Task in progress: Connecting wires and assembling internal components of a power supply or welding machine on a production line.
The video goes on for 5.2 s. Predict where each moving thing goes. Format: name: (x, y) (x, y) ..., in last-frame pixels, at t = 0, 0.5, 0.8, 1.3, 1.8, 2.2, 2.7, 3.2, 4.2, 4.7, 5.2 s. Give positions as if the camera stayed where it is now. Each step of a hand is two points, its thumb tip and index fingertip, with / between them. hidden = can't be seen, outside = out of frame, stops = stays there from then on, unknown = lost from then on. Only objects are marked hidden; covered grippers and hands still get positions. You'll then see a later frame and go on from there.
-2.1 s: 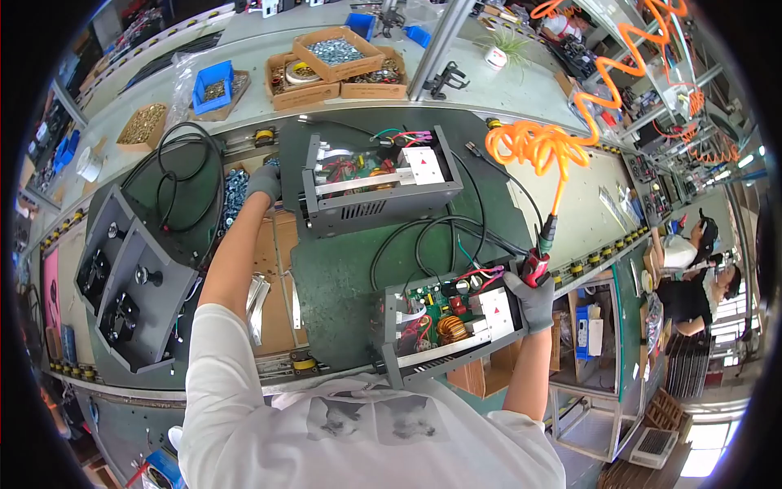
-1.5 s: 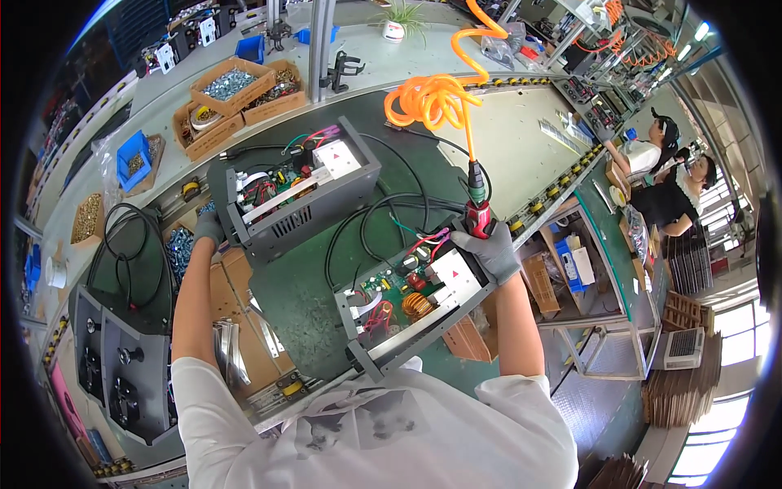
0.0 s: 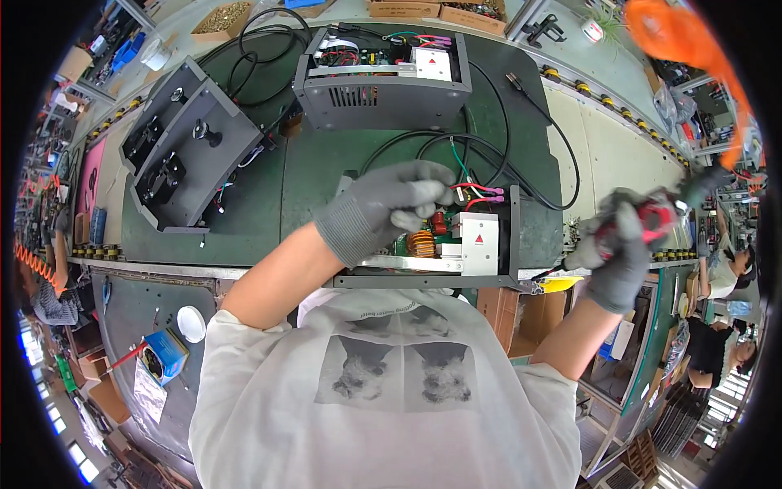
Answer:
red pneumatic screwdriver: (635, 226) (646, 229) (641, 225) (636, 230) (638, 267) (617, 269) (596, 280) (561, 278) (502, 285) (533, 269) (630, 245)
left hand: (436, 186)/(445, 182) (437, 187)/(450, 200) (435, 181)/(450, 198) (420, 154)/(436, 180) (410, 265)/(383, 258) (411, 254)/(390, 254) (411, 258)/(384, 258) (431, 254)/(402, 259) (435, 256)/(400, 259) (428, 192)/(445, 190) (422, 192)/(440, 201)
right hand: (622, 211)/(620, 192) (704, 245)/(701, 201) (699, 241)/(695, 196) (695, 251)/(694, 204) (695, 284)/(695, 249) (669, 286)/(667, 250) (630, 316)/(634, 276) (598, 305)/(584, 242) (520, 318)/(516, 269) (541, 267)/(523, 204) (693, 302)/(695, 212)

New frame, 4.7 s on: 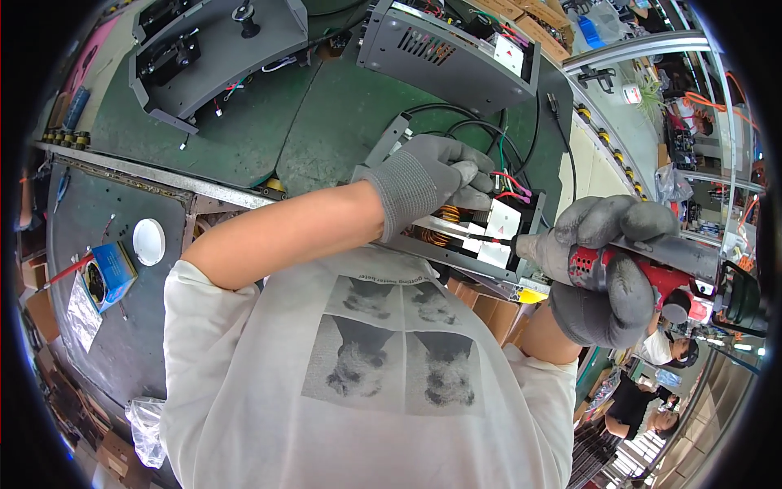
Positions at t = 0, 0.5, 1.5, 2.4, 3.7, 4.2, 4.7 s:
red pneumatic screwdriver: (617, 271) (664, 277) (652, 271) (637, 303) (625, 285) (666, 292) (668, 263)
left hand: (474, 168)/(486, 172) (469, 165)/(477, 180) (467, 150)/(479, 174) (458, 175)/(471, 151) (482, 162)/(487, 164) (475, 154)/(478, 175) (473, 158)/(476, 174)
right hand: (622, 272)/(627, 219) (695, 329)/(713, 271) (688, 313)/(709, 272) (667, 330)/(680, 291) (628, 306)/(639, 263) (675, 319)/(692, 281) (704, 306)/(712, 265)

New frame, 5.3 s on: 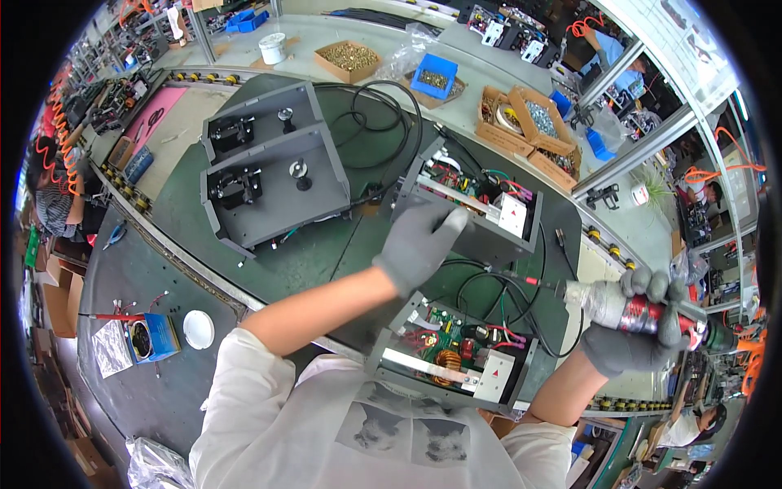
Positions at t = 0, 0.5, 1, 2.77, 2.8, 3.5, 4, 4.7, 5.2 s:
red pneumatic screwdriver: (635, 313) (589, 181) (576, 169) (600, 187) (599, 191) (590, 211) (595, 215) (594, 193) (585, 187)
left hand: (470, 216)/(469, 218) (484, 202)/(460, 204) (484, 203)/(457, 206) (435, 200)/(442, 213) (434, 199)/(441, 212) (432, 204)/(448, 212) (437, 202)/(455, 201) (422, 222)/(432, 217) (422, 228)/(431, 223)
right hand: (669, 322)/(677, 287) (604, 161)/(597, 145) (582, 147)/(577, 135) (618, 162)/(604, 142) (621, 171)/(607, 149) (615, 203)/(610, 166) (621, 201)/(618, 170) (604, 173)/(607, 156) (592, 163)/(591, 151)

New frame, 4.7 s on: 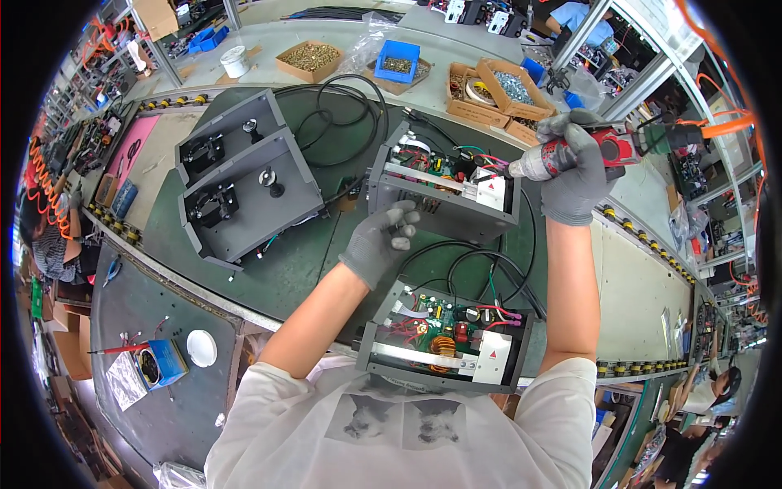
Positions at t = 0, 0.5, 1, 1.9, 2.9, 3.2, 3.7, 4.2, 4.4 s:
red pneumatic screwdriver: (568, 154) (558, 150) (567, 153) (572, 161) (540, 133) (527, 125) (528, 117) (589, 132) (618, 240)
gray welder chassis with exposed circuit board: (446, 339) (446, 339) (446, 339) (446, 339) (446, 339) (446, 339) (446, 339) (455, 335) (477, 340)
gray welder chassis with exposed circuit board: (445, 183) (445, 183) (445, 183) (445, 183) (445, 183) (445, 183) (445, 183) (439, 192) (458, 195)
green conveyor pallet: (440, 259) (440, 259) (440, 259) (440, 259) (440, 259) (440, 259) (440, 259) (435, 260) (459, 263)
left hand: (397, 211)/(409, 204) (398, 216)/(408, 210) (441, 223)/(429, 193) (447, 233)/(412, 174) (413, 199)/(371, 167) (410, 199)/(371, 167) (373, 269)/(362, 239) (382, 293)/(391, 267) (404, 297)/(409, 273)
right hand: (575, 132)/(577, 113) (561, 123)/(559, 110) (583, 125)/(571, 106) (588, 136)/(582, 114) (543, 105)/(537, 98) (523, 97)/(520, 95) (523, 96)/(522, 88) (598, 107)/(589, 84) (640, 227)/(634, 195)

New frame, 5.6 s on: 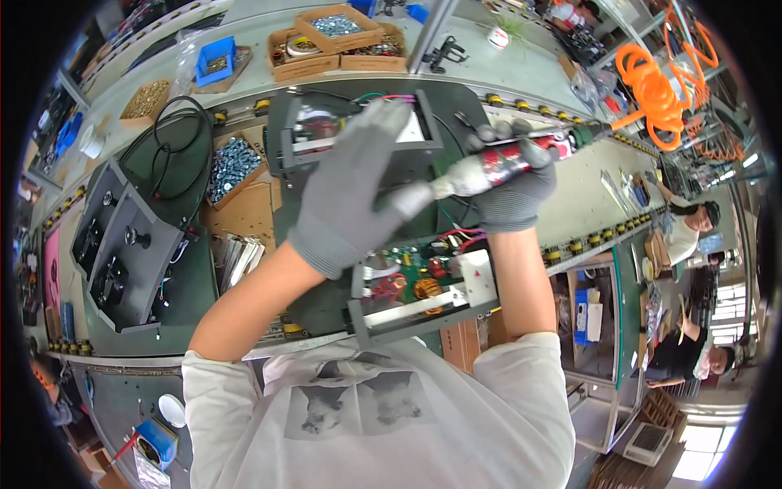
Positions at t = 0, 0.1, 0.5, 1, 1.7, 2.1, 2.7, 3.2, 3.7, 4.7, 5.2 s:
red pneumatic screwdriver: (503, 163) (487, 174) (423, 250) (418, 286) (393, 303) (390, 308) (377, 306) (382, 297) (329, 114) (308, 120) (304, 122)
gray welder chassis with exposed circuit board: (425, 286) (425, 286) (425, 286) (425, 286) (330, 309) (325, 307) (324, 305) (331, 306) stops
gray welder chassis with exposed circuit board: (348, 132) (348, 132) (348, 132) (348, 132) (348, 132) (348, 132) (348, 132) (348, 132) (348, 132) (234, 146) (233, 145)
left hand: (417, 188)/(393, 103) (450, 233)/(415, 132) (363, 280)/(371, 240) (298, 361)/(245, 323) (306, 382)/(253, 313) (274, 338)/(253, 313) (296, 368)/(251, 312) (298, 384)/(249, 316) (225, 215)/(175, 183) (252, 201)/(205, 158) (252, 200)/(205, 160)
right hand: (534, 151)/(518, 127) (508, 153)/(489, 125) (437, 278)/(446, 194) (431, 322)/(410, 272) (408, 347)/(387, 282) (412, 337)/(385, 277) (397, 320)/(357, 274) (414, 299)/(376, 268) (349, 127)/(328, 106) (325, 133)/(306, 118) (321, 137)/(301, 124)

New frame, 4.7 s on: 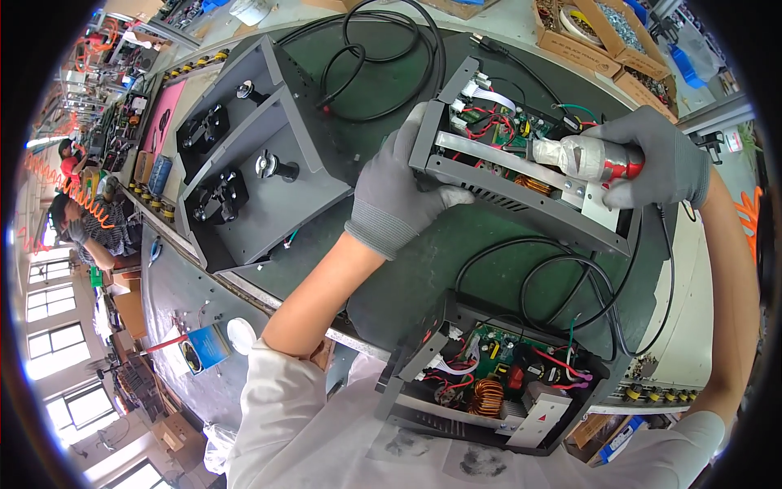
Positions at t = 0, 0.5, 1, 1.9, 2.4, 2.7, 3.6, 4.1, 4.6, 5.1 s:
red pneumatic screwdriver: (599, 159) (593, 157) (605, 151) (657, 461) (633, 451) (564, 398) (468, 368) (537, 382) (548, 383) (544, 387)
gray welder chassis with exposed circuit board: (495, 379) (495, 379) (495, 379) (608, 473) hidden hidden hidden hidden hidden hidden
gray welder chassis with exposed circuit board: (519, 159) (521, 158) (538, 168) (664, 260) (723, 369) (723, 369) hidden hidden hidden hidden
gray welder chassis with wire feeder: (259, 186) (259, 186) (259, 186) (259, 186) (259, 186) (259, 186) (428, 214) (621, 351) (638, 332) (638, 332)
gray welder chassis with wire feeder: (226, 108) (226, 108) (226, 108) (226, 108) (226, 108) (226, 108) (334, 119) (611, 321) (658, 324) (641, 394)
green conveyor pallet: (501, 263) (501, 263) (501, 263) (637, 397) hidden hidden hidden hidden hidden hidden
green conveyor pallet: (293, 177) (293, 177) (293, 177) (293, 177) (293, 177) (293, 177) (349, 209) (495, 250) (561, 282) (561, 282)
left hand: (472, 205)/(425, 106) (472, 202)/(423, 108) (456, 193)/(408, 106) (509, 339)/(528, 297) (543, 336)/(570, 298) (195, 264)/(185, 268) (336, 226)/(327, 199) (507, 303)/(515, 278) (562, 304)/(578, 286) (504, 349)/(506, 319)
right hand: (615, 203)/(591, 147) (609, 205)/(581, 149) (622, 196)/(592, 133) (650, 466)/(674, 441) (606, 478)/(635, 428) (537, 440)/(568, 376) (483, 395)/(470, 354) (543, 394)/(539, 363) (553, 397)/(552, 364) (554, 397)/(553, 373)

